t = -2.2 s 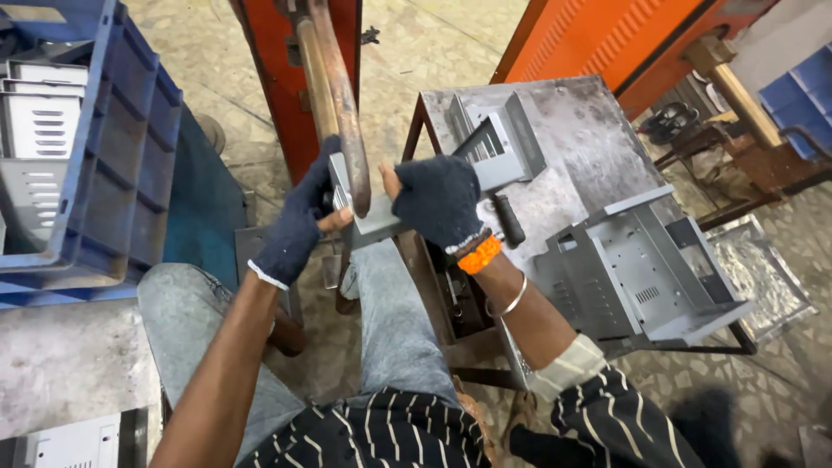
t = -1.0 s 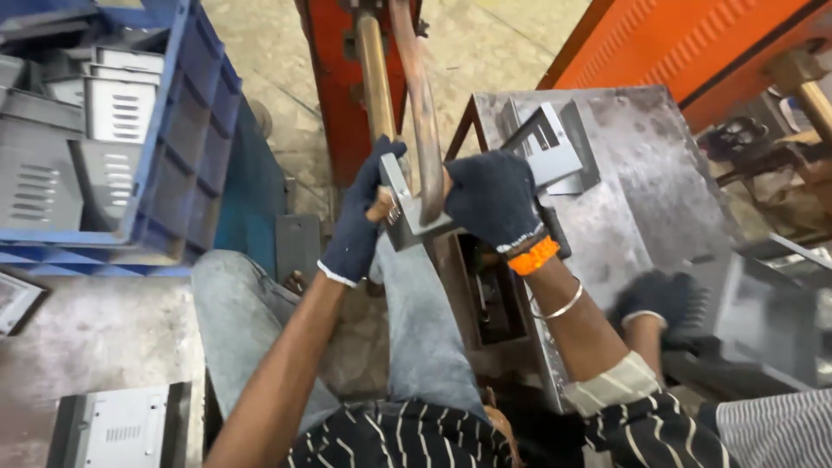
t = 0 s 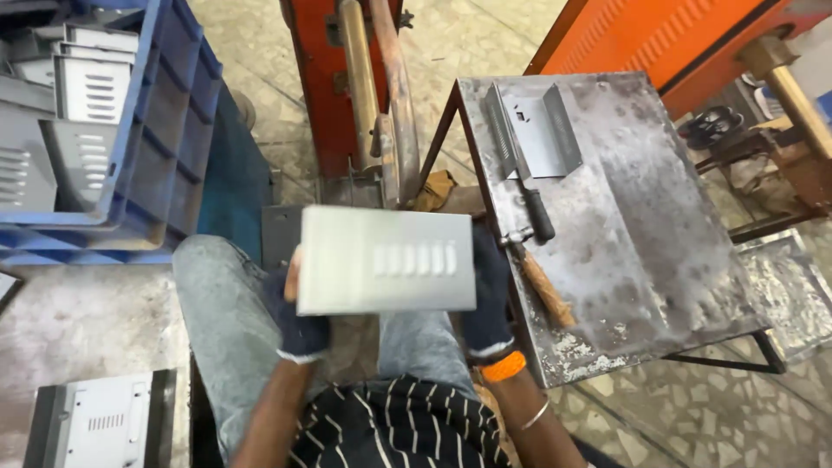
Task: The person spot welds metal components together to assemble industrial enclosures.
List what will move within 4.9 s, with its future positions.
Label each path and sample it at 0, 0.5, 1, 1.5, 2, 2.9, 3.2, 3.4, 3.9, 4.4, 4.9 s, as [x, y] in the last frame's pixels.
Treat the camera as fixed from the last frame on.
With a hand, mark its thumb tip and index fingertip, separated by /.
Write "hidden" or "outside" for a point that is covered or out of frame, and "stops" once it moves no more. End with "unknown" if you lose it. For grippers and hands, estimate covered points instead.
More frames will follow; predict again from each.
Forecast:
grey sheet-metal enclosure with louvered side: [386, 260] [314, 129] [305, 118] [315, 105] [331, 115] [645, 246] [648, 257] [602, 258] stops
grey bent metal chassis with vent slots and holes: [104, 423] [104, 423] [104, 423] [104, 423] [104, 423] [130, 389] [136, 381] [139, 377] [21, 380] outside outside
grey louvered side panel: [81, 164] [81, 164] [81, 164] [81, 164] [81, 164] [81, 164] [81, 164] [81, 164] [81, 164] [81, 164] [105, 142]
left hand: [344, 246]/[350, 242] [366, 142]/[341, 155] [362, 155]/[345, 161] [371, 135]/[357, 139] [383, 134]/[359, 142] [430, 304]/[462, 278] [207, 310]/[200, 292] [188, 335]/[161, 330] [142, 337]/[123, 320] outside [61, 142]/[56, 134]
right hand: [475, 251]/[461, 237] [402, 197]/[421, 139] [398, 205]/[418, 148] [444, 164]/[426, 136] [474, 159]/[431, 156] [644, 256]/[642, 268] [574, 268]/[595, 249] [467, 239]/[469, 224] [135, 336]/[53, 301] [197, 169]/[223, 127] [339, 118]/[362, 80]

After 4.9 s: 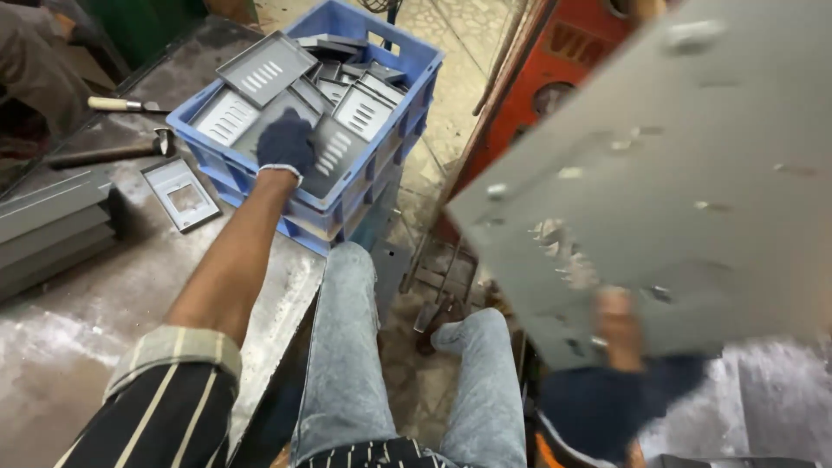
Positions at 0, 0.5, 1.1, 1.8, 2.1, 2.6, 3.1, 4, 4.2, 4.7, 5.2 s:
grey bent metal chassis with vent slots and holes: [663, 195] [767, 345] [661, 362] [645, 357] [689, 351] [703, 314] [703, 317] [725, 383] [724, 367] [704, 333] [678, 297]
grey louvered side panel: [330, 153] [315, 109] [450, 300] [491, 312] [508, 307] [532, 271] [534, 268] [546, 375] [556, 373] [557, 381] [588, 362]
left hand: [305, 141]/[305, 133] [285, 112]/[286, 110] [452, 282]/[473, 290] [495, 276]/[513, 281] [527, 385]/[502, 271] [543, 355]/[524, 240] [543, 348]/[526, 238] [533, 308]/[553, 296] [538, 311]/[555, 308] [540, 310]/[555, 311] [562, 351]/[565, 295]
right hand: [598, 275]/[628, 251] [729, 366]/[716, 342] [574, 380]/[591, 357] [574, 377]/[587, 352] [593, 372]/[599, 340] [604, 328]/[609, 303] [606, 327]/[582, 305] [658, 375]/[643, 344] [655, 364]/[650, 338] [650, 369]/[649, 344] [659, 311]/[636, 295]

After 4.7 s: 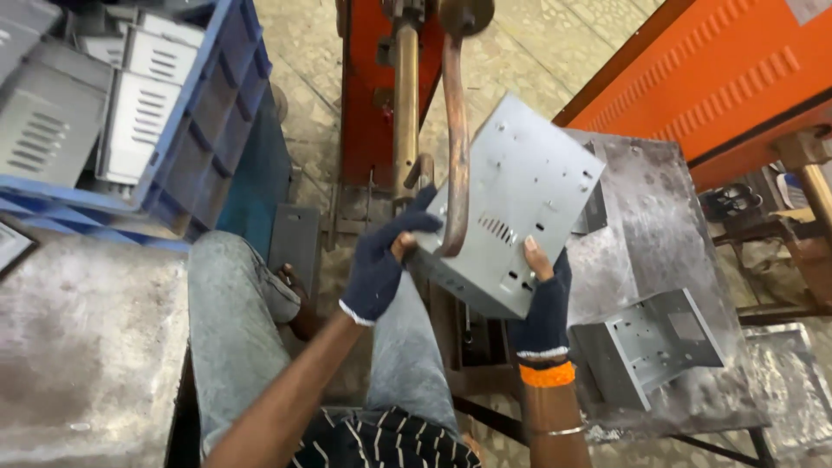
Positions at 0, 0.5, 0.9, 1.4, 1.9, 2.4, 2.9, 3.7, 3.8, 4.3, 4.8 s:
grey bent metal chassis with vent slots and holes: [507, 205] [480, 167] [469, 168] [459, 168] [431, 168] [443, 251] [504, 232] [502, 214] [502, 221] [508, 243] [444, 316]
grey louvered side panel: [462, 286] [486, 258] [463, 259] [441, 258] [399, 250] [402, 224] [420, 231] [416, 220] [416, 227] [423, 246] [445, 313]
left hand: [412, 230]/[433, 223] [451, 258]/[432, 205] [423, 252]/[397, 201] [385, 245]/[372, 197] [358, 228]/[348, 189] [397, 210]/[367, 173] [433, 255]/[421, 170] [401, 197]/[414, 160] [394, 204]/[413, 168] [389, 212]/[421, 191] [356, 296]/[367, 297]
right hand: [530, 244]/[530, 220] [529, 186]/[510, 178] [516, 184]/[499, 173] [498, 197]/[487, 183] [483, 200]/[479, 175] [497, 224]/[513, 204] [472, 206]/[483, 228] [471, 208]/[472, 215] [476, 211]/[480, 215] [470, 215]/[481, 231] [506, 315]/[494, 305]

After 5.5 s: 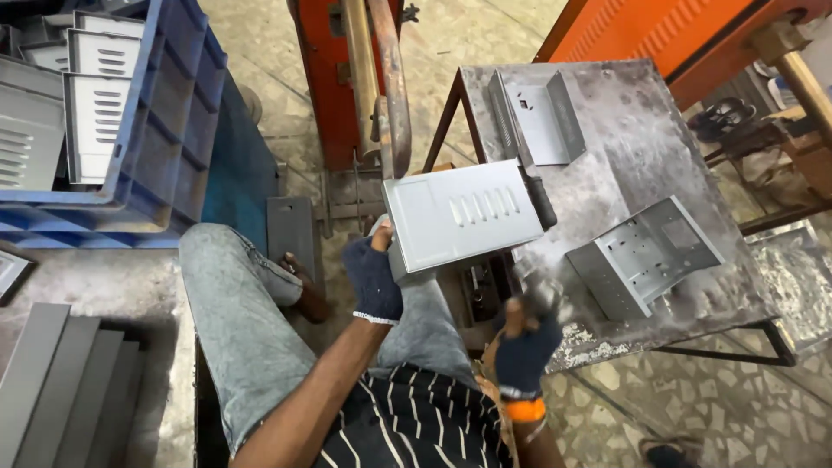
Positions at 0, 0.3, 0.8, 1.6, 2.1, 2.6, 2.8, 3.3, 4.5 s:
grey bent metal chassis with vent slots and holes: [458, 227] [464, 226] [415, 234] [309, 110] [296, 104] [295, 123] [294, 123] [297, 133] [641, 265]
grey louvered side panel: [464, 213] [462, 210] [443, 225] [412, 181] [410, 171] [412, 167] [413, 166] [417, 173] hidden
ball-peen hammer with wooden handle: [536, 309] [439, 324] [544, 273] [549, 285] stops
left hand: [386, 228]/[390, 254] [384, 230]/[391, 255] [358, 216]/[356, 260] [356, 145]/[332, 164] [356, 148]/[340, 158] [356, 139]/[341, 142] [355, 135]/[340, 139] [357, 155]/[342, 156] [559, 324]/[572, 316]
right hand: [511, 296]/[515, 298] [419, 333]/[437, 305] [533, 262]/[543, 244] [399, 196]/[414, 131] [396, 194]/[408, 140] [433, 170]/[422, 138] [422, 189]/[425, 148] [428, 168]/[408, 150] [653, 297]/[652, 319]

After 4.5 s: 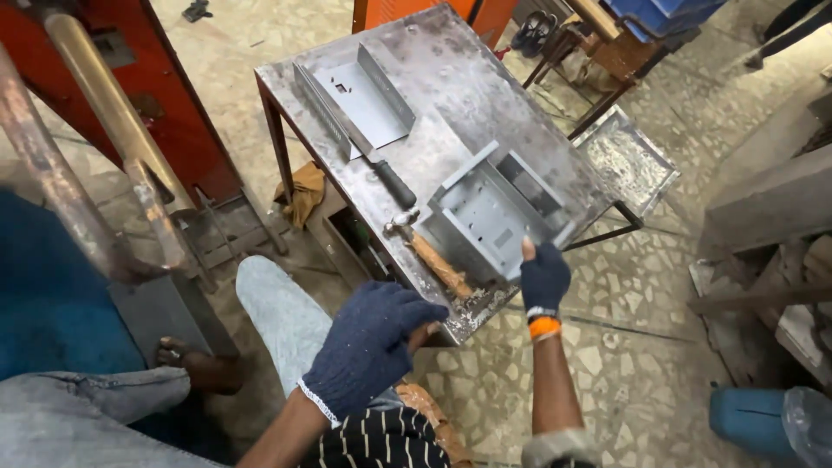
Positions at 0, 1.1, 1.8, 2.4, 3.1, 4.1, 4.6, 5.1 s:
grey bent metal chassis with vent slots and holes: [501, 218] [485, 238] stops
flat metal file with black handle: [364, 146] [318, 173] [228, 267] [234, 307] [255, 314] [231, 289] [372, 159] [356, 135]
left hand: [431, 330]/[440, 317] [67, 209]/[75, 182] [114, 181]/[111, 147] [116, 192]/[179, 186] [127, 178]/[179, 172] [81, 137]/[127, 123] [102, 202]/[126, 194] [18, 287]/[50, 273]
right hand: [526, 237]/[533, 255] [355, 249]/[356, 223] [314, 397]/[320, 335] [261, 348]/[245, 370] [234, 328]/[227, 358] [208, 300]/[196, 327] [371, 187]/[373, 185] [365, 162]/[362, 154]

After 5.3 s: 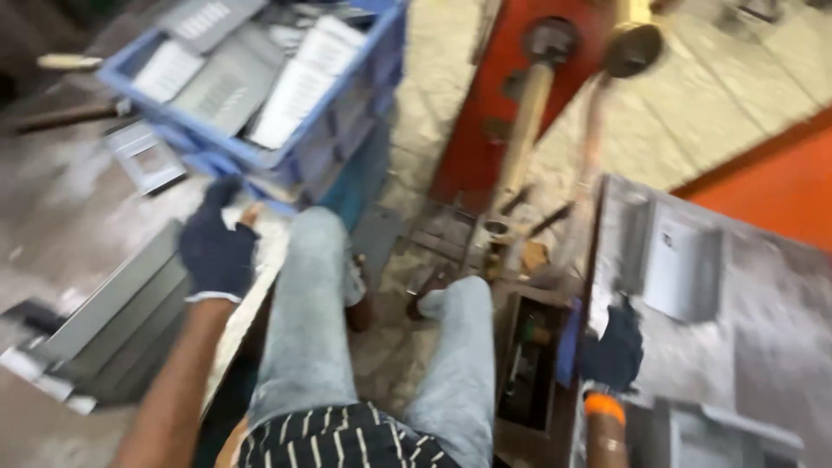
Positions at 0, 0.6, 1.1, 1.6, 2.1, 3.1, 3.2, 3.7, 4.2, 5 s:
flat metal file with black handle: [629, 279] hidden hidden hidden hidden hidden hidden [652, 373] stops
grey bent metal chassis with vent slots and holes: [107, 302] [155, 272] [317, 156] [323, 136] [770, 310] [571, 315] [569, 313] [591, 295] [620, 255] [605, 276]
grey louvered side panel: [289, 104] [289, 104] [289, 104] [289, 104] [349, 85] [459, 288] [459, 286] [476, 280] [512, 229] [500, 248]
left hand: [266, 215]/[245, 190] [186, 280]/[171, 249] [241, 60]/[226, 46] [266, 29]/[251, 51] [327, 102]/[330, 69] [453, 258]/[479, 278] [460, 254]/[481, 279] [487, 366]/[466, 248] [511, 318]/[502, 194] [497, 335]/[497, 225]
right hand: [590, 332]/[608, 304] [257, 285]/[241, 242] [350, 208]/[384, 193] [352, 199]/[383, 196] [596, 386]/[604, 366] [528, 354]/[560, 336] [529, 350]/[551, 329] [562, 341]/[589, 312] [583, 291]/[601, 263] [574, 313]/[585, 280]

